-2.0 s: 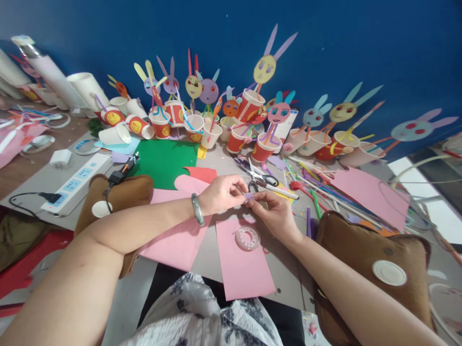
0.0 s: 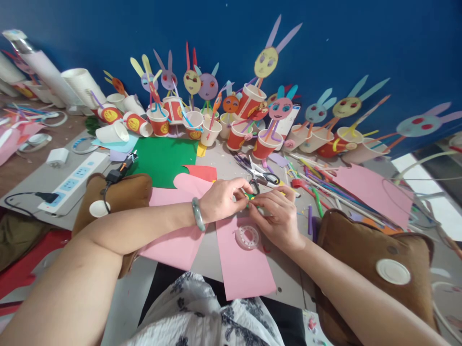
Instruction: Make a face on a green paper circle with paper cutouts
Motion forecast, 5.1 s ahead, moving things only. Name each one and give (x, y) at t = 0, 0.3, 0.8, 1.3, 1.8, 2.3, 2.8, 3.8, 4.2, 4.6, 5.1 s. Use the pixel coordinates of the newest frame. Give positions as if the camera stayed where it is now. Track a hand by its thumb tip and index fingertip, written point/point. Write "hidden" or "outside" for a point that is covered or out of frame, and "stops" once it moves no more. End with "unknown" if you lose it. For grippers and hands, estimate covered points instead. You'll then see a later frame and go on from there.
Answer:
left hand: (248, 202)/(251, 195) (247, 202)/(250, 194) (250, 196)/(250, 190) (247, 196)/(248, 188) (249, 198)/(249, 189) (248, 194)/(248, 186) (246, 184)/(244, 182) (246, 196)/(249, 197) (247, 197)/(250, 199) (249, 184)/(248, 191) (252, 197)/(246, 200)
right hand: (250, 202)/(252, 208) (251, 201)/(253, 208) (252, 195)/(255, 198) (253, 196)/(253, 200) (252, 198)/(252, 202) (253, 195)/(252, 200) (255, 193)/(254, 198) (255, 196)/(253, 204) stops

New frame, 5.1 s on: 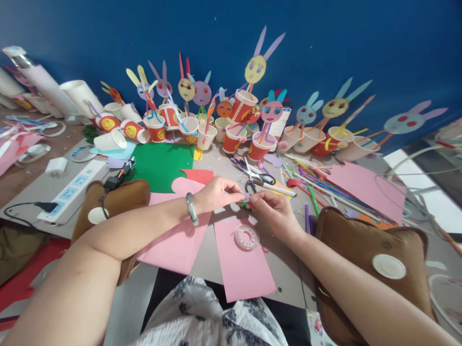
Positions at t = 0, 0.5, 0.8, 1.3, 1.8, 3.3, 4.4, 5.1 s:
small purple paper cutout: (246, 197) (245, 194) (245, 195) (246, 197) (238, 198) (220, 184) (228, 188) (231, 186)
yellow glue stick: hidden hidden hidden hidden hidden (246, 192) (242, 183) (243, 180)
left hand: (247, 198)/(243, 201) (245, 194)/(242, 199) (244, 193)/(240, 199) (248, 199)/(240, 203) (238, 194)/(234, 197) (218, 184)/(210, 185) (224, 189)/(221, 193) (225, 189)/(222, 194)
right hand: (250, 196)/(248, 205) (249, 196)/(247, 203) (247, 198)/(245, 205) (246, 198)/(247, 204) (246, 196)/(246, 204) (242, 192)/(243, 190) (235, 184)/(237, 182) (237, 181)/(238, 180)

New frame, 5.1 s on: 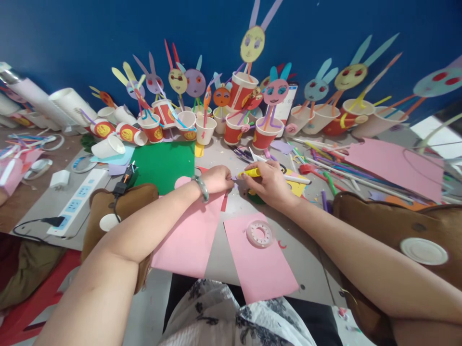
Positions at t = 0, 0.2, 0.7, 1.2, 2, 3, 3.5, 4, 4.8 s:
small purple paper cutout: (238, 181) (237, 183) (239, 186) (237, 185) (237, 185) (239, 187) (238, 191) stops
yellow glue stick: (250, 173) (252, 173) (252, 176) (251, 177) (253, 175) (264, 168) stops
right hand: (243, 174)/(245, 173) (245, 174)/(247, 173) (242, 177)/(245, 176) (241, 178)/(244, 177) (244, 175)/(247, 175) (254, 166)/(258, 171) (252, 168)/(257, 172) (254, 165)/(259, 171) (256, 162)/(262, 171)

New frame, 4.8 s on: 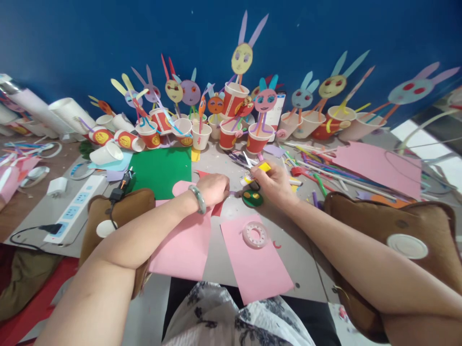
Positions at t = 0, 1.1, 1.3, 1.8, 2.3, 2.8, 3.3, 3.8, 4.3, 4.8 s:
small purple paper cutout: (231, 193) (227, 183) (227, 182) (227, 181) (233, 176) (236, 173) (237, 173) (238, 173) (237, 178) (234, 182)
yellow glue stick: (258, 171) (248, 180) (241, 190) (238, 191) (246, 181) (252, 176) (255, 175) (254, 176) (256, 171) (256, 169)
left hand: (226, 192)/(226, 194) (222, 185)/(220, 187) (222, 183)/(221, 183) (225, 184)/(222, 185) (233, 178)/(228, 184) (235, 176)/(231, 182) (237, 176)/(234, 180) (237, 176)/(232, 182) (232, 179)/(227, 186) (228, 184)/(227, 187)
right hand: (248, 166)/(254, 175) (243, 180)/(237, 183) (234, 188)/(233, 190) (234, 190)/(233, 194) (245, 181)/(240, 183) (239, 176)/(241, 175) (240, 176)/(245, 180) (239, 177)/(243, 182) (245, 171)/(245, 173) (246, 167)/(249, 171)

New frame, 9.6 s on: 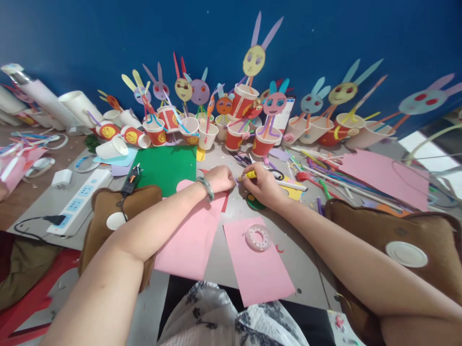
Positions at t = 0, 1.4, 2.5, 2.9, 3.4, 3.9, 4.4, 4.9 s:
small purple paper cutout: (238, 182) (238, 185) (236, 179) (236, 177) (237, 174) (247, 170) (247, 168) (247, 164)
yellow glue stick: (248, 176) (252, 181) (247, 205) (244, 206) stops
left hand: (233, 184)/(230, 188) (233, 184)/(230, 188) (233, 183)/(229, 188) (234, 183)/(229, 187) (235, 178)/(230, 184) (254, 174)/(239, 178) (253, 173)/(239, 178) (255, 168)/(241, 173)
right hand: (243, 176)/(245, 175) (247, 183)/(248, 181) (235, 203)/(248, 204) (233, 205)/(246, 203) (257, 176)/(260, 179) (259, 174)/(260, 173) stops

